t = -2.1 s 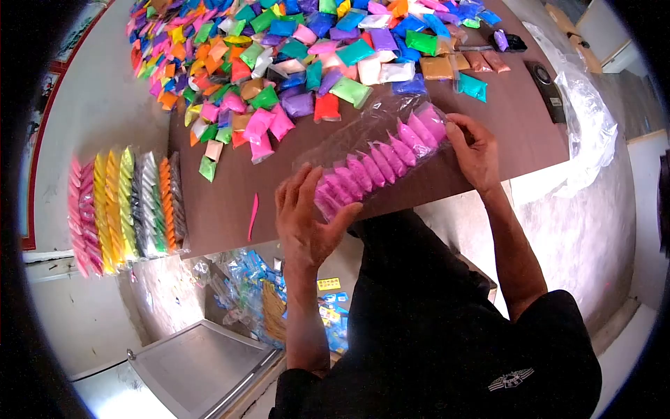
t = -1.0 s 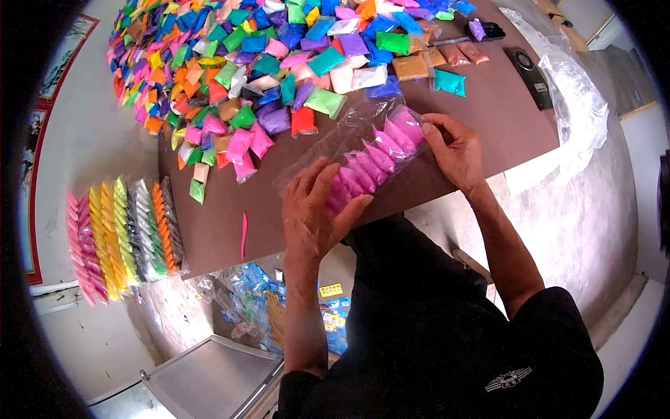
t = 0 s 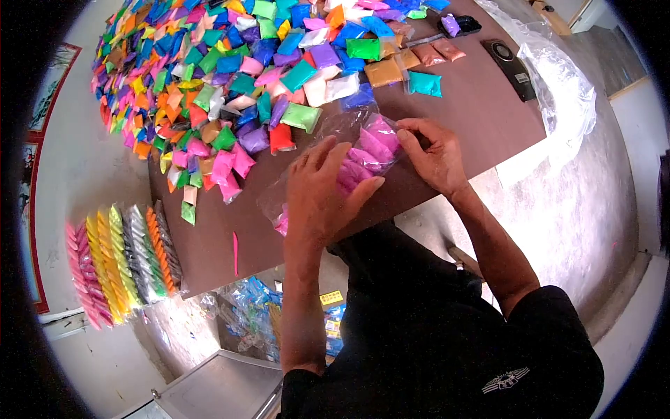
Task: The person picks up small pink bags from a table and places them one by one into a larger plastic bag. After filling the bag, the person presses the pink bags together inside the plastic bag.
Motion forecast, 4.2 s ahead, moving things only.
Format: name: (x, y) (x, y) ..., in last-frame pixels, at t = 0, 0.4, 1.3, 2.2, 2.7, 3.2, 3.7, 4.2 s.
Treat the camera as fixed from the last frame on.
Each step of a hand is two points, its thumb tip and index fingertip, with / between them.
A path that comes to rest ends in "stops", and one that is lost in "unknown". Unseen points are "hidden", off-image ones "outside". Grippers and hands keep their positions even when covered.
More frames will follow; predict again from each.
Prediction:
clear plastic bag of pink packets: (338, 172) (340, 172) (335, 180) (338, 178) (343, 177) (341, 179) (339, 178) (342, 188)
left hand: (376, 182)/(344, 144) (395, 161)/(367, 118) (347, 169)/(329, 164) (367, 141)/(353, 132) (363, 133)/(365, 130) (362, 139)/(369, 126) (372, 156)/(363, 142) (295, 201)/(288, 192)
right hand: (402, 135)/(401, 126) (404, 135)/(398, 129) (397, 145)/(392, 132) (398, 145)/(392, 137) (401, 139)/(395, 133) stops

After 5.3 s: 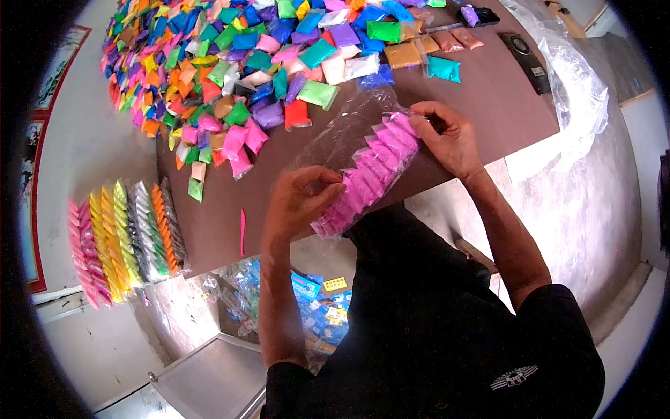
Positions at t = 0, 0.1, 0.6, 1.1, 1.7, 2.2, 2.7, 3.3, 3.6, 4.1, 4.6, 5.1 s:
clear plastic bag of pink packets: (362, 168) (361, 170) (355, 171) (348, 145) (335, 151) (329, 154) (324, 156) (327, 156) (324, 159) (325, 163) (309, 165) (344, 156)
left hand: (341, 187)/(340, 181) (340, 188)/(340, 182) (315, 235)/(289, 213) (288, 191)/(271, 176) (284, 192)/(280, 186) (285, 193)/(282, 190) (281, 193)/(279, 186) (281, 172)/(284, 170) (279, 169)/(282, 169) (280, 170)/(280, 170) (288, 206)/(263, 187) (319, 197)/(298, 155)
right hand: (414, 121)/(415, 110) (413, 121)/(413, 110) (414, 118)/(414, 112) (432, 124)/(434, 120) (302, 146)/(292, 136) (297, 154)/(296, 150) (283, 157)/(286, 156) (289, 165)/(292, 163) (290, 166)/(293, 161) (288, 169)/(283, 155) (302, 169)/(299, 148) (376, 187)/(356, 137)

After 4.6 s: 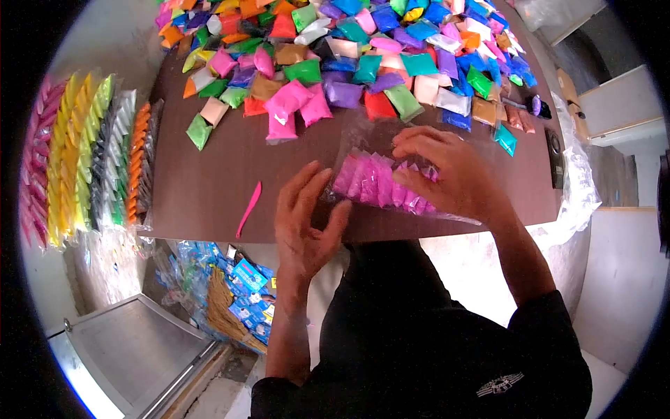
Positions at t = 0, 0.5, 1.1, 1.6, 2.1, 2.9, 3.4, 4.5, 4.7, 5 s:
clear plastic bag of pink packets: (404, 176) (423, 179) (427, 179) (432, 177) (426, 181) (430, 184) (429, 187) (430, 188) (436, 190) (445, 190)
left hand: (346, 206)/(327, 172) (376, 207)/(378, 156) (395, 209)/(392, 160) (415, 204)/(415, 151) (410, 189)/(401, 179) (402, 178)/(395, 175) (407, 181)/(402, 180) (422, 187)/(422, 179) (418, 186)/(417, 179) (417, 186)/(413, 179)
right hand: (400, 177)/(401, 153) (434, 219)/(443, 168) (419, 212)/(422, 170) (422, 193)/(420, 160) (421, 183)/(419, 177) (467, 189)/(472, 175) (454, 188)/(455, 180) (436, 184)/(436, 178) (476, 177)/(477, 164) (487, 185)/(489, 168)

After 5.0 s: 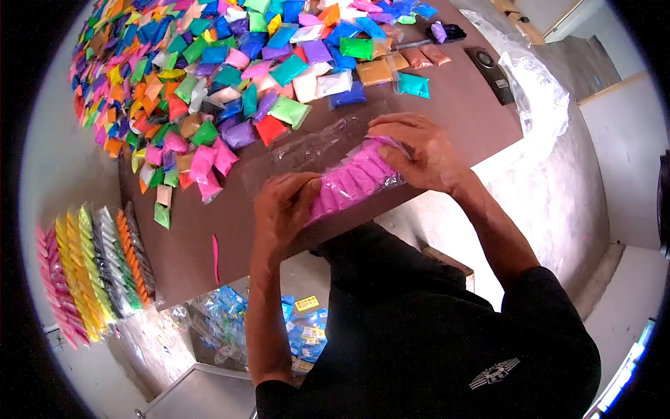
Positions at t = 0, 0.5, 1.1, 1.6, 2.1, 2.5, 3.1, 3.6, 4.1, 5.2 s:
clear plastic bag of pink packets: (343, 176) (342, 178) (339, 177) (340, 176) (334, 182) (334, 189) stops
left hand: (317, 185)/(315, 179) (317, 183)/(315, 179) (317, 184)/(314, 179) (315, 183)/(313, 179) (311, 181)/(311, 176) (253, 171)/(265, 162) (283, 210)/(276, 198) (286, 223)/(267, 199) (297, 222)/(281, 204) (311, 222)/(296, 198)
right hand: (386, 148)/(377, 132) (380, 147)/(379, 144) (368, 158)/(362, 151) (336, 185)/(329, 172) (326, 176)/(319, 163) (315, 191)/(304, 177) (313, 190)/(306, 184) (314, 191)/(308, 184) (315, 191)/(308, 182) (313, 187)/(306, 179)

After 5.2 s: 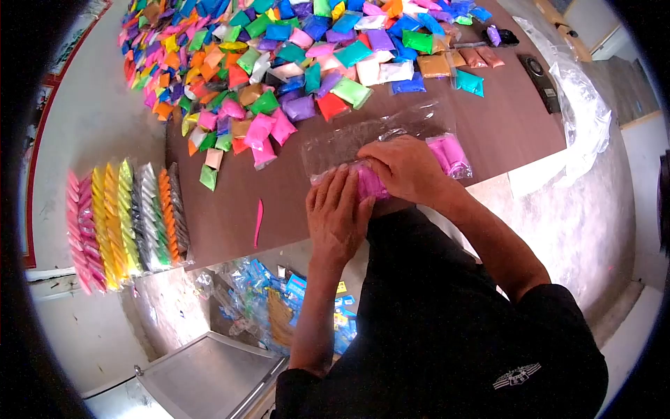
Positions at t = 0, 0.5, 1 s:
left hand: (363, 196)/(353, 171) (317, 152)/(308, 139) (314, 173)/(312, 166)

